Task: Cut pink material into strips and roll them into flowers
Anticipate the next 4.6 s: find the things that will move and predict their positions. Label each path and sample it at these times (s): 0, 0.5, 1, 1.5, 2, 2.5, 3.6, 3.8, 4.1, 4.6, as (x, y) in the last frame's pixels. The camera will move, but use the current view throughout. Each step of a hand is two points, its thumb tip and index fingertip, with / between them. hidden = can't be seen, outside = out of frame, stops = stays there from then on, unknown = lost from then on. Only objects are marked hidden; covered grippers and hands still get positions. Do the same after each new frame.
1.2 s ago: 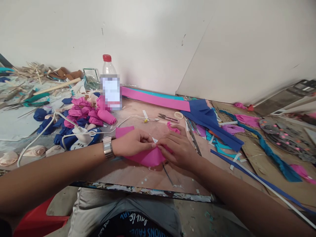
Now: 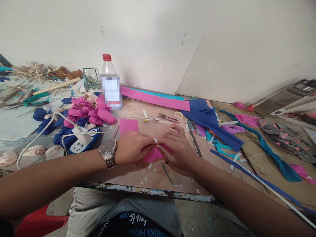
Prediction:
left hand: (153, 146)/(150, 148) (153, 146)/(151, 149) (153, 146)/(151, 148) (153, 149)/(152, 150) (154, 151)/(151, 152) (158, 151)/(152, 156) (156, 151)/(149, 158) (155, 152)/(149, 158) (150, 151)/(149, 158) (151, 150)/(148, 156)
right hand: (158, 144)/(157, 147) (158, 144)/(158, 145) (159, 146)/(158, 146) (159, 146)/(159, 148) (159, 148)/(159, 149) (160, 150)/(161, 151) (158, 148)/(159, 150) (157, 149)/(157, 150) (157, 151)/(154, 152) (158, 149)/(156, 149)

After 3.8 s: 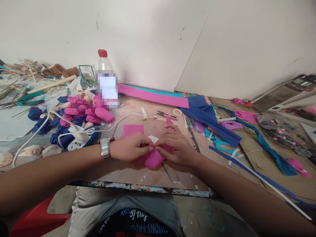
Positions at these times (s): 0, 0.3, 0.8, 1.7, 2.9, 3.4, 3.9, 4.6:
left hand: (154, 149)/(147, 155) (148, 149)/(147, 155) (150, 148)/(146, 154) (154, 148)/(147, 155) (150, 146)/(146, 152) (152, 145)/(147, 150) stops

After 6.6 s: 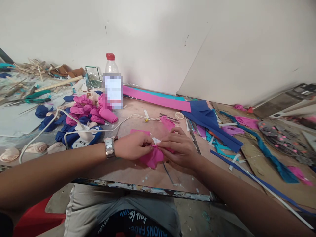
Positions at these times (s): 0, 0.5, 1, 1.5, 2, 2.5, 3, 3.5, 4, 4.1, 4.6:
left hand: (154, 149)/(150, 156) (159, 148)/(153, 156) (157, 146)/(152, 154) (156, 146)/(153, 149) (154, 147)/(149, 149) (157, 147)/(151, 150) (160, 153)/(151, 160) (159, 153)/(159, 153) (159, 149)/(149, 154) (159, 150)/(150, 155) (157, 152)/(151, 157)
right hand: (159, 147)/(157, 148) (160, 147)/(157, 149) (160, 145)/(157, 147) (160, 144)/(159, 145) (160, 145)/(161, 148) (161, 146)/(160, 148) (164, 145)/(164, 147) (165, 143)/(166, 146) (161, 147)/(161, 149) (161, 148)/(160, 149) (158, 148)/(156, 149)

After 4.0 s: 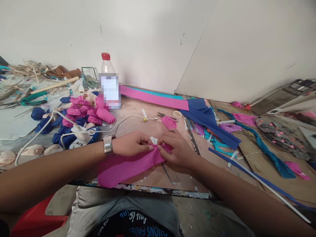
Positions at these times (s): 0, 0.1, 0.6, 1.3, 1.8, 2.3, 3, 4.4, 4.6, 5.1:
left hand: (157, 148)/(147, 154) (156, 149)/(147, 155) (155, 151)/(149, 157) (159, 145)/(148, 152) (153, 144)/(150, 147) (150, 147)/(149, 147) (154, 149)/(150, 151) (154, 149)/(145, 155) (155, 150)/(144, 156) (149, 151)/(148, 156)

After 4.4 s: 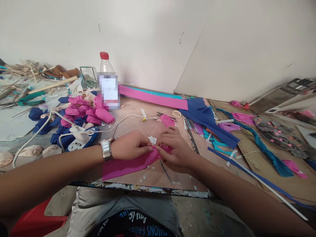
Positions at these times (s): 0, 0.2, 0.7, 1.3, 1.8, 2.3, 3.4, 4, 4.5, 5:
left hand: (153, 149)/(144, 155) (154, 150)/(144, 155) (148, 150)/(147, 156) (154, 146)/(147, 154) (152, 146)/(151, 151) (154, 143)/(150, 152) (152, 147)/(150, 150) (151, 146)/(148, 149) (149, 146)/(148, 153) (152, 150)/(146, 156)

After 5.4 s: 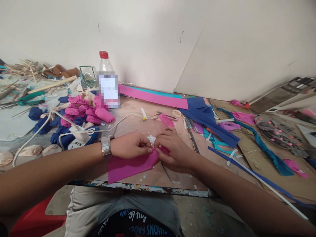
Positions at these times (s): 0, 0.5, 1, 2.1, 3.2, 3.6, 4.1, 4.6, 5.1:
left hand: (154, 151)/(146, 156) (154, 150)/(147, 155) (153, 150)/(149, 155) (155, 145)/(148, 152) (151, 147)/(150, 151) (145, 148)/(147, 154) (149, 148)/(145, 154) stops
right hand: (157, 149)/(157, 151) (155, 147)/(155, 149) (154, 146)/(153, 148) (154, 145)/(154, 146) (158, 146)/(158, 147) (159, 146)/(158, 148) (159, 146)/(158, 149) (155, 146)/(154, 147) (154, 146)/(153, 146)

